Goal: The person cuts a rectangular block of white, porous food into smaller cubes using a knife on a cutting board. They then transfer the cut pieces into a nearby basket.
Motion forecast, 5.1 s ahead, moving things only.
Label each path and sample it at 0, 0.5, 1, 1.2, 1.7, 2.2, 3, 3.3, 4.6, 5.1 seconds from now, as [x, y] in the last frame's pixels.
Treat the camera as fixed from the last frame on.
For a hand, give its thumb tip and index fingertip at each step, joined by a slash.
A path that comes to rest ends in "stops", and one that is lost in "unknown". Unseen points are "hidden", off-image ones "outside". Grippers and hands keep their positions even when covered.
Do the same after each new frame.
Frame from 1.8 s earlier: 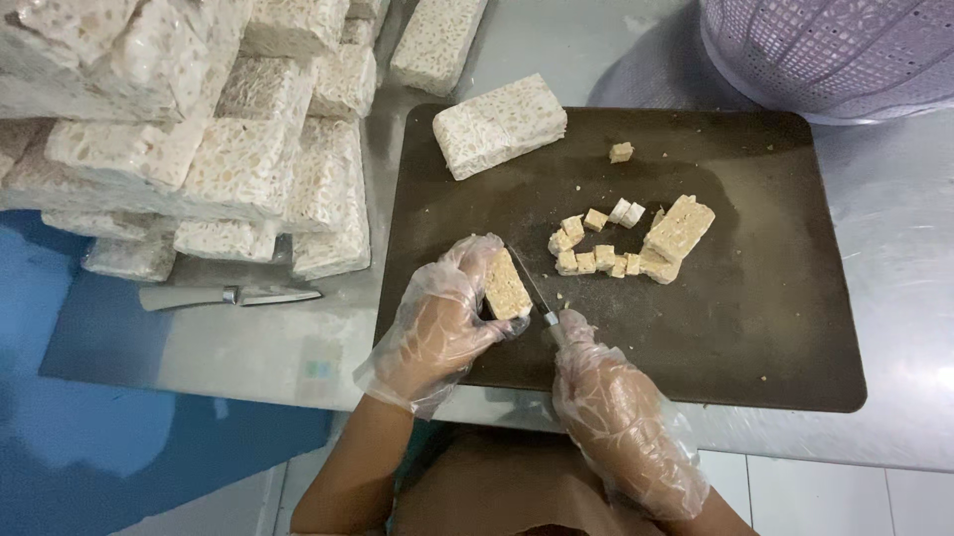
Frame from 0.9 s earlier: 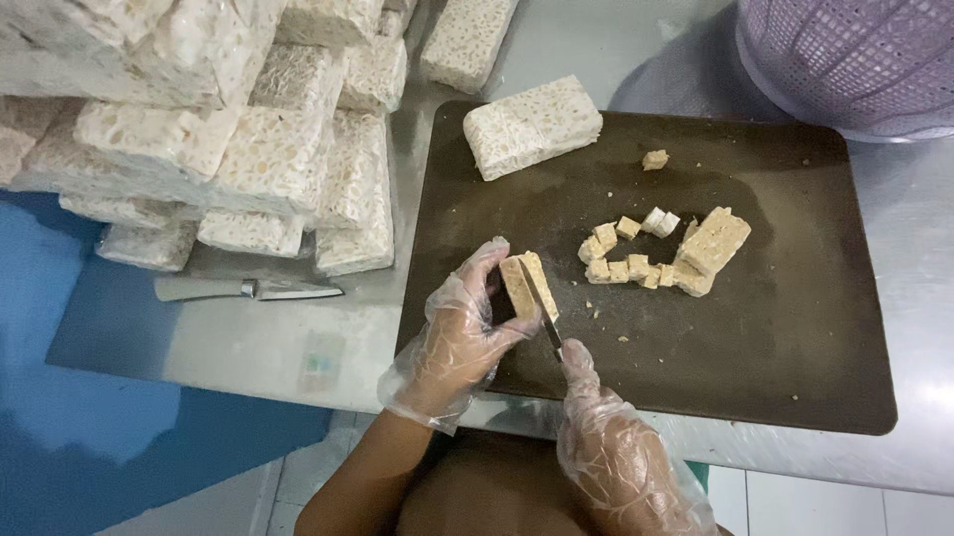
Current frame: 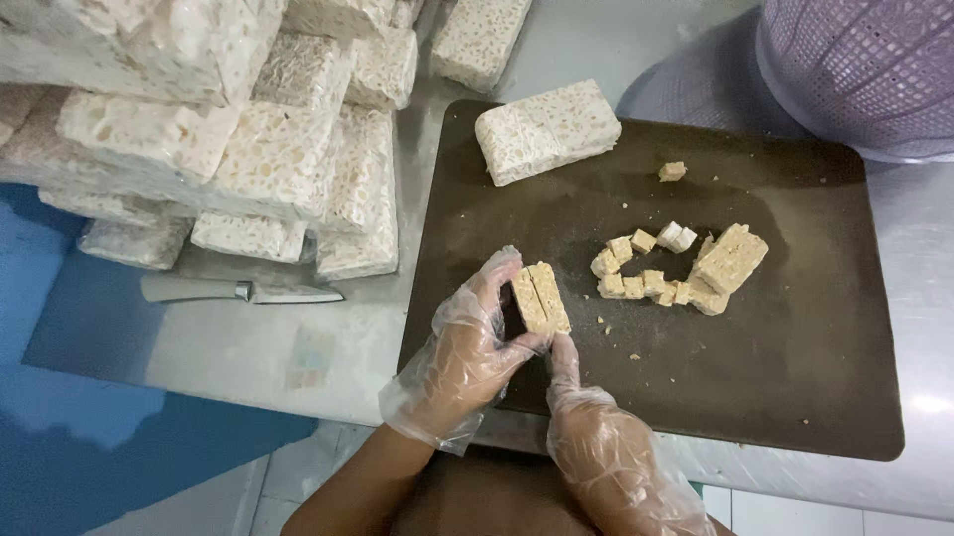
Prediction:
knife with pale grey handle: [553, 332] [590, 361] [632, 394] [613, 356] [580, 350] [570, 353] [581, 351] [559, 357] [544, 355] [595, 368]
small tan tempeh slab: [540, 299] [549, 313] [534, 308] [535, 310] [536, 316] [532, 311] [531, 313] [524, 314] [516, 316] [515, 315]
left hand: [547, 333]/[516, 256] [560, 342]/[582, 302] [546, 342]/[558, 284] [557, 345]/[523, 292] [548, 353]/[521, 283] [527, 329]/[516, 295] [496, 311]/[492, 287] [513, 326]/[496, 290] [520, 327]/[493, 298] [528, 333]/[504, 287]
right hand: [581, 422]/[573, 374] [573, 418]/[576, 369] [661, 462]/[660, 415] [641, 429]/[665, 392] [603, 423]/[609, 367] [563, 431]/[609, 452] [584, 441]/[615, 416] [545, 428]/[577, 458] [569, 436]/[563, 385] [622, 405]/[609, 386]

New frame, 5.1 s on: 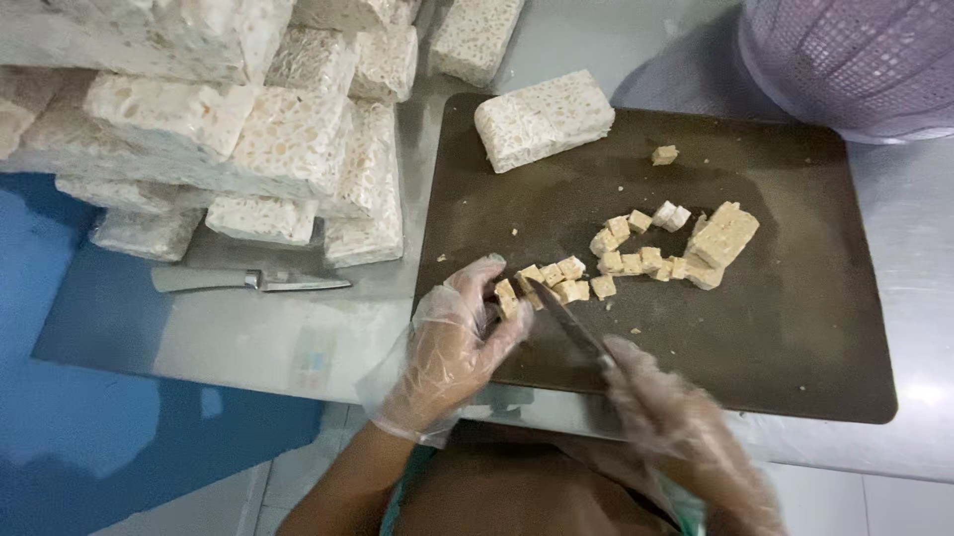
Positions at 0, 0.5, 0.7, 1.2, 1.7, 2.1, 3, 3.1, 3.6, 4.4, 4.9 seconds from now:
knife with pale grey handle: [593, 350] [807, 309] [826, 318] [831, 318] [584, 361] [596, 346] [578, 352] [569, 357] [565, 351] [558, 340] [608, 396]
small tan tempeh slab: [721, 240] [721, 240] [721, 240] [734, 250] [553, 300] [540, 299] [534, 293] [534, 293] [531, 293] [543, 306] [544, 309]
left hand: [528, 308]/[504, 266] [596, 261]/[580, 200] [709, 297]/[710, 190] [709, 286]/[729, 215] [554, 325]/[524, 237] [549, 338]/[529, 248] [546, 326]/[510, 264] [542, 327]/[506, 264] [538, 328]/[498, 261] [543, 348]/[562, 268] [547, 358]/[573, 288]
right hand: [620, 383]/[607, 367] [804, 332]/[796, 315] [820, 332]/[825, 297] [831, 334]/[818, 302] [598, 376]/[607, 370] [608, 373]/[600, 345] [597, 388]/[585, 391] [597, 383]/[568, 403] [628, 431]/[595, 386] [592, 407]/[577, 339] [647, 431]/[629, 370]

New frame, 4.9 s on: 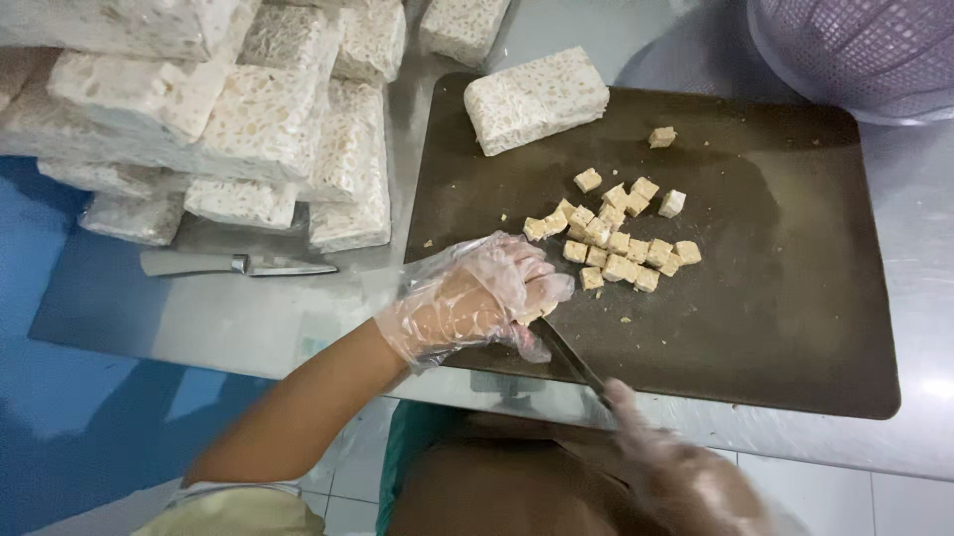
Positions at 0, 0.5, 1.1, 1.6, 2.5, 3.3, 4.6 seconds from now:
knife with pale grey handle: [599, 392] [601, 335] [573, 350] [565, 344] [553, 344] [536, 338] [746, 240]
small tan tempeh slab: [531, 304] [531, 297] [527, 294] [525, 299] [519, 296] [512, 296] hidden
handful of tempeh cubes: [614, 238] [614, 238] [614, 238] [614, 238] [614, 238] [614, 238] [588, 216]
left hand: [534, 353]/[561, 281] [555, 335]/[509, 266] [536, 320]/[509, 276] [528, 320]/[507, 275] [505, 318]/[490, 287] [515, 324]/[486, 288] [588, 235]/[578, 193]
right hand: [638, 428]/[621, 365] [628, 395]/[637, 351] [599, 410]/[604, 390] [596, 438]/[606, 407] [587, 433]/[611, 420] [626, 423]/[607, 371] [596, 233]/[587, 192]

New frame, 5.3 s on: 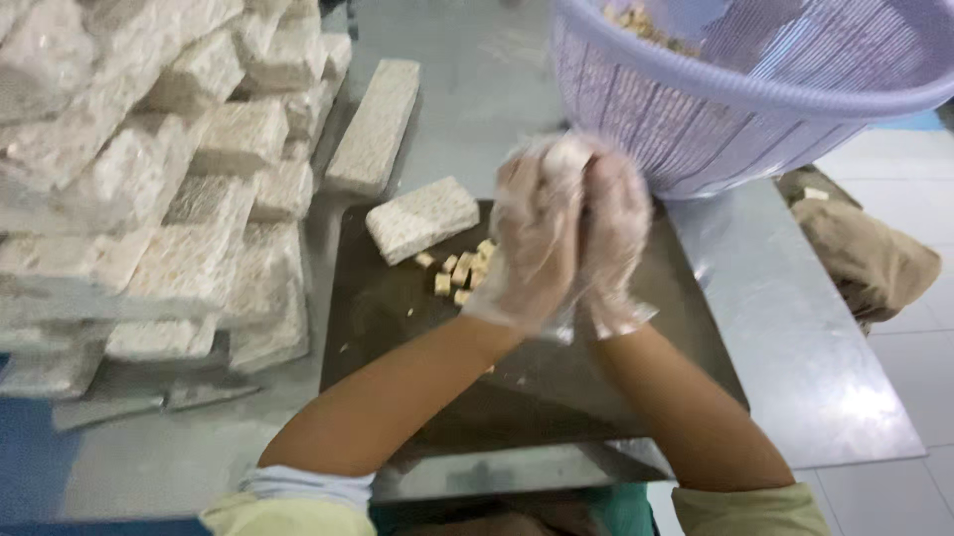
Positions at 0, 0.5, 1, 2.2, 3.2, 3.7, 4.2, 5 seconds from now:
knife with pale grey handle: [608, 301] [608, 301] [608, 301] [608, 301] [608, 301] [607, 307] [602, 302] [614, 325]
small bunch of tempeh cubes: [464, 272] [464, 272] [464, 272] [479, 286] hidden hidden hidden hidden
left hand: [566, 170]/[581, 153] [706, 19]/[699, 17] [539, 174]/[529, 178] [474, 274]/[479, 250] [750, 67]/[733, 55] [490, 331]/[509, 317] [645, 96]/[612, 30] [395, 403]/[344, 315]
right hand: [589, 167]/[574, 153] [788, 21]/[780, 23] [555, 163]/[556, 171] [488, 262]/[479, 246] [737, 57]/[768, 33] [617, 347]/[600, 316] [634, 330]/[596, 300] [632, 366]/[614, 325]

